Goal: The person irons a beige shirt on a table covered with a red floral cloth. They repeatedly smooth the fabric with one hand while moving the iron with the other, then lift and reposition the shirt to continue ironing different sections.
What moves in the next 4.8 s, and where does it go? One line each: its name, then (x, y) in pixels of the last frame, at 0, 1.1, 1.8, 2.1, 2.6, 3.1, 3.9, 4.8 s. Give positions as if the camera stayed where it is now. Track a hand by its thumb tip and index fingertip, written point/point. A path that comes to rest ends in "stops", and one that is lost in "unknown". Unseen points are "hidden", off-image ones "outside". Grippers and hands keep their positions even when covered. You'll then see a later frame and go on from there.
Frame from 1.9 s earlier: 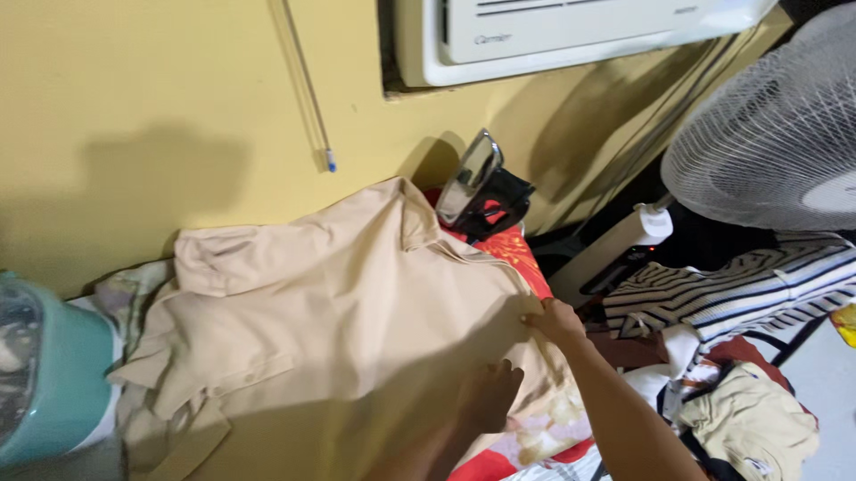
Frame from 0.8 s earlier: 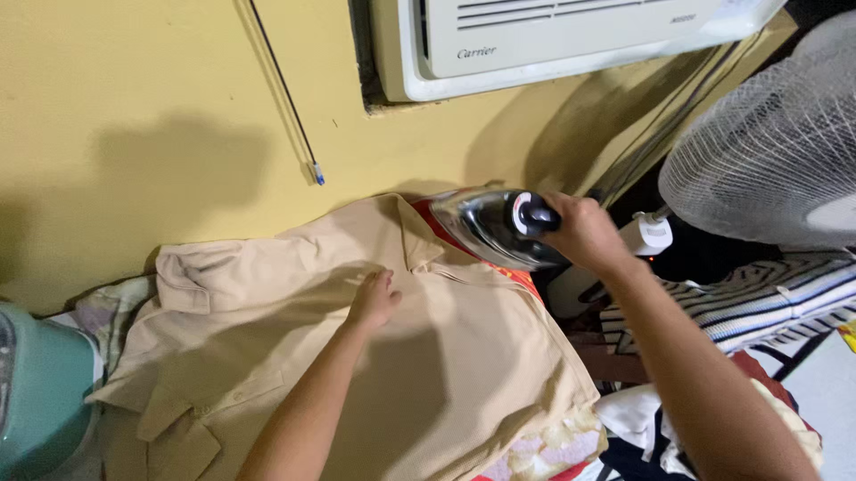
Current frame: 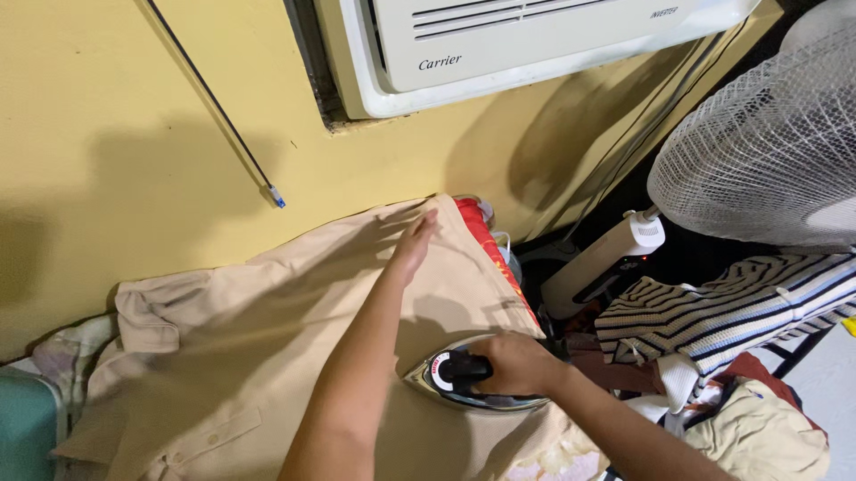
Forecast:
black and chrome clothes iron: (475, 374) (470, 338) (523, 401) (522, 423) (526, 431) (515, 431) (528, 407) outside
beige polo shirt: (314, 354) (298, 402) stops
left hand: (429, 218)/(432, 213) (544, 427)/(547, 407) (381, 439)/(358, 394) (378, 432)/(354, 388) (381, 439)/(356, 395) (376, 437)/(354, 390) (366, 441)/(342, 397) outside
right hand: (479, 389)/(470, 358) (475, 337)/(473, 321) (530, 385)/(522, 362) (527, 407)/(521, 385) (518, 413)/(509, 385) (504, 416)/(504, 394) (521, 386)/(520, 364) (376, 458)/(365, 427)

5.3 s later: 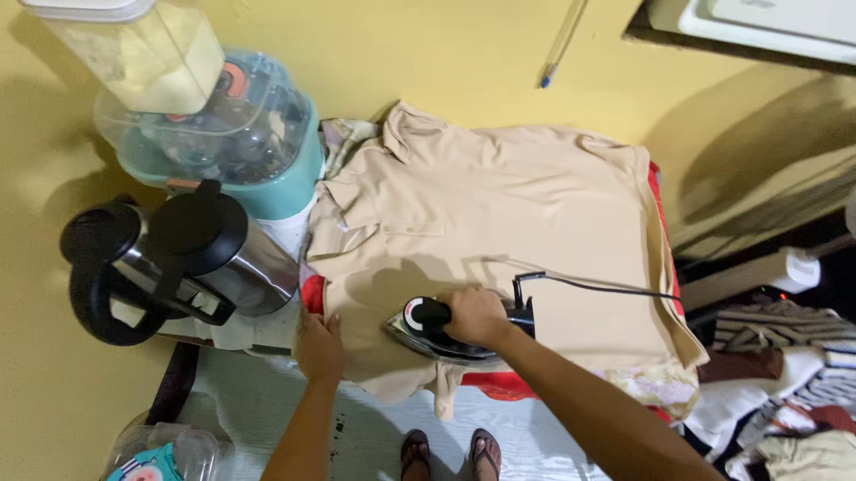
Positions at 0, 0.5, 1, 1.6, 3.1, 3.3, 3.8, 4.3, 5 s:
black and chrome clothes iron: (452, 329) (406, 309) (387, 296) (409, 313) (543, 342) (542, 342) (667, 363) (645, 335) (646, 334)
left hand: (337, 316)/(314, 313) (330, 321)/(326, 319) (326, 322)/(310, 308) (324, 320)/(306, 306) (455, 315)/(439, 281) (449, 318)/(434, 284) (454, 316)/(438, 280) (543, 399)/(557, 369) (534, 381)/(540, 376)
right hand: (448, 324)/(442, 301) (398, 306)/(396, 288) (380, 294)/(381, 279) (403, 308)/(402, 295) (536, 337)/(542, 333) (540, 332)/(543, 328) (677, 341)/(689, 349) (646, 325)/(652, 310) (648, 334)/(643, 318)

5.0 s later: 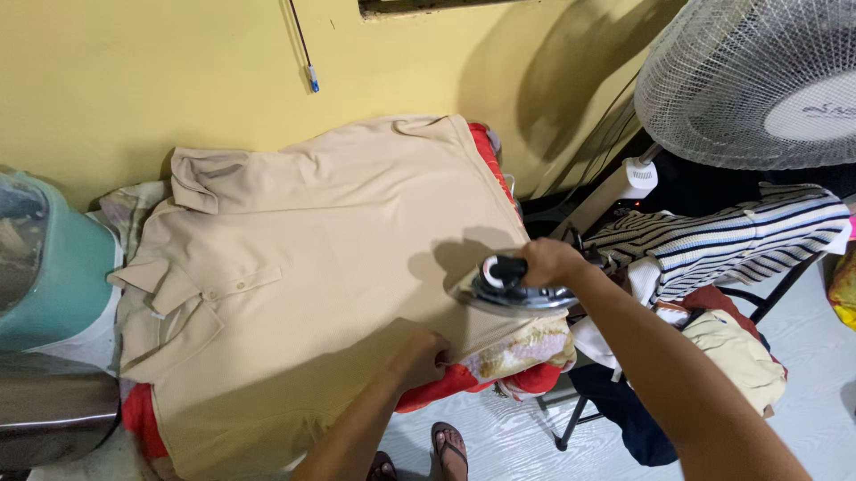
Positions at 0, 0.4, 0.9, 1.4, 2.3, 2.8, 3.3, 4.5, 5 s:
black and chrome clothes iron: (522, 285) (514, 310) (437, 331) (406, 363) (429, 356) (404, 365) (510, 320) (529, 306) (522, 301)
left hand: (439, 367)/(443, 360) (366, 341)/(366, 314) (333, 337)/(325, 304) (332, 339)/(325, 307) (326, 342)/(323, 310) (321, 342)/(319, 311) (321, 342)/(319, 310) (390, 322)/(370, 287) (431, 326)/(415, 287)
right hand: (522, 285)/(517, 270) (515, 316)/(511, 298) (426, 341)/(424, 330) (403, 377)/(399, 362) (436, 372)/(418, 354) (403, 385)/(397, 366) (510, 328)/(508, 308) (528, 290)/(531, 277) (522, 287)/(528, 275)

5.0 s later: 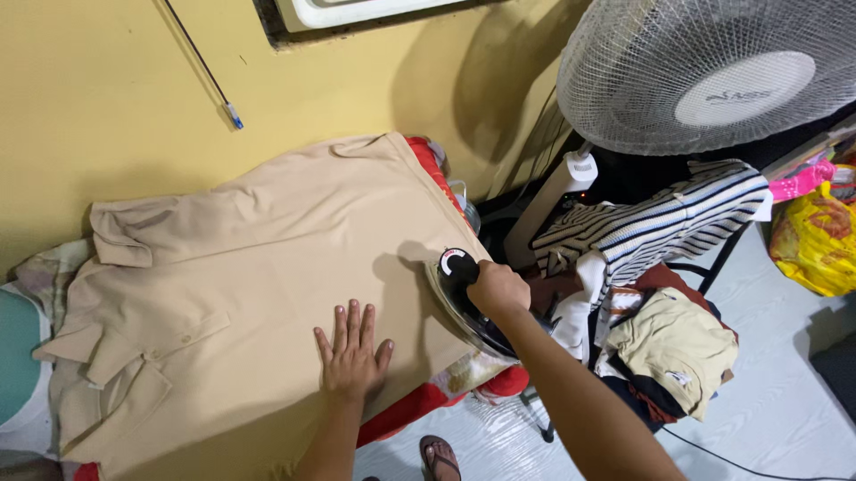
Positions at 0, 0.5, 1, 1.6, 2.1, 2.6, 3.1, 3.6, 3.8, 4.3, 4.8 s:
black and chrome clothes iron: (476, 301) (474, 291) (462, 292) (355, 308) (477, 283) (407, 369) (506, 280) (477, 250) (454, 216) (470, 242) (510, 267)
beige polo shirt: (274, 305) (274, 305) (274, 305) (274, 305) (274, 305) (274, 305) (274, 305) (274, 305) (274, 305) (274, 305) (281, 323)
left hand: (389, 341)/(367, 304) (387, 341)/(366, 306) (360, 343)/(339, 312) (280, 356)/(250, 330) (280, 354)/(250, 328) (288, 359)/(261, 333) (416, 374)/(422, 363) (414, 389)/(423, 335) (415, 401)/(423, 346) (418, 396)/(424, 345) (375, 328)/(385, 328)
right hand: (474, 287)/(479, 274) (469, 281)/(473, 267) (458, 278)/(470, 275) (352, 295)/(356, 287) (468, 261)/(483, 271) (401, 363)/(405, 348) (506, 254)/(518, 247) (474, 226)/(481, 216) (451, 190)/(460, 181) (468, 218)/(476, 230) (496, 251)/(510, 234)

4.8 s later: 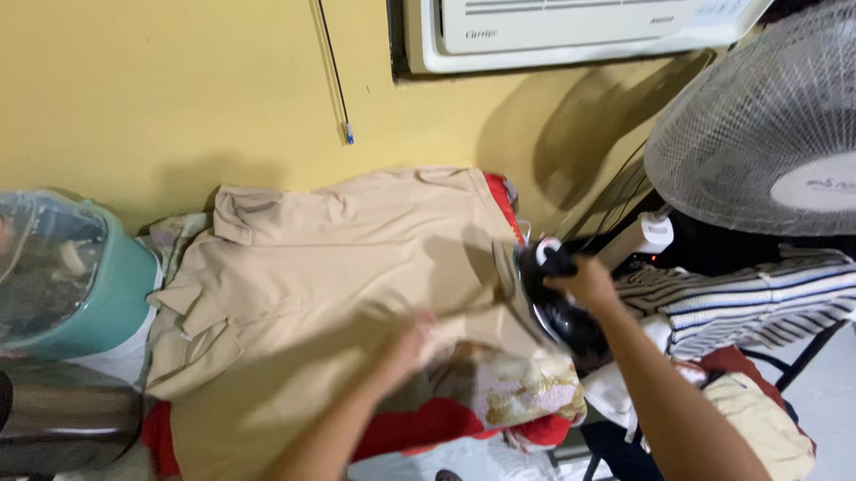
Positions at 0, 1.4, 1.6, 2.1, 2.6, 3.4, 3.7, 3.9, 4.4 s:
black and chrome clothes iron: (559, 302) (499, 224) stops
beige polo shirt: (350, 307) (330, 266) (306, 270) (369, 268) (369, 408) (358, 357) (362, 354) (356, 361) (396, 406)
left hand: (423, 333)/(431, 336) (324, 184)/(339, 143) (236, 164)/(204, 95) (113, 291)/(88, 277) outside/(37, 421) (218, 337)/(219, 338) (253, 370)/(237, 357) (257, 359)/(255, 348) (244, 398)/(244, 390)
right hand: (549, 284)/(564, 272) (394, 308)/(403, 261) (396, 305)/(398, 278) (564, 151)/(547, 125) (632, 125)/(624, 85) (412, 261)/(416, 244) (469, 358)/(473, 343) (462, 369)/(454, 356) (518, 407)/(513, 401)

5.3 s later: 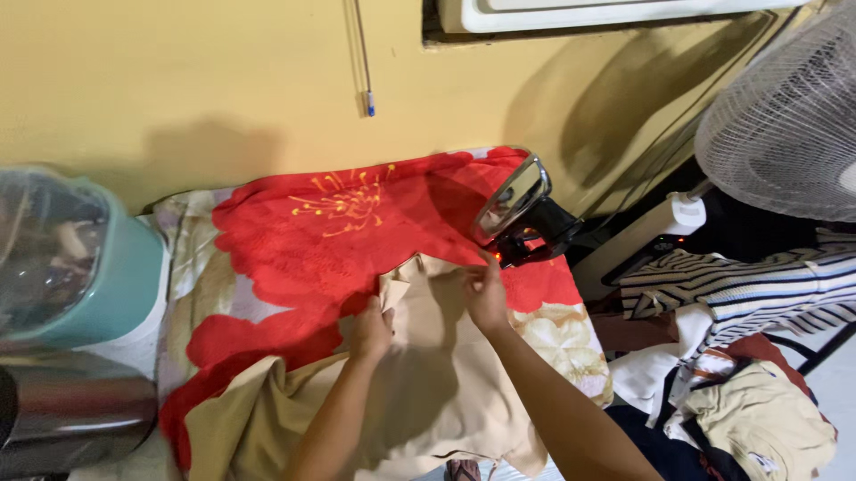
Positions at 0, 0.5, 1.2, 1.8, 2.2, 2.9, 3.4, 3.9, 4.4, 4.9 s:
black and chrome clothes iron: (527, 214) (527, 214) (496, 217) (503, 349) (498, 356) (483, 371) (531, 338) (486, 315) (473, 301) (478, 328)
beige polo shirt: (408, 394) (416, 376) (413, 377) (400, 392) (397, 388) (401, 394) (402, 382) (411, 386) stops
left hand: (392, 307)/(379, 304) (401, 293)/(392, 267) (400, 312)/(383, 311) (391, 332)/(382, 330) (389, 331)/(380, 329) (389, 329)/(384, 323) (392, 327)/(383, 319) (393, 310)/(385, 324) (385, 311)/(384, 328) (384, 311)/(382, 328)
right hand: (464, 277)/(478, 254) (502, 319)/(515, 318) (491, 225)/(512, 208) (486, 364)/(488, 339) (478, 370)/(493, 348) (460, 375)/(478, 348) (508, 329)/(534, 307) (461, 314)/(477, 286) (447, 311)/(455, 278) (461, 339)/(458, 306)

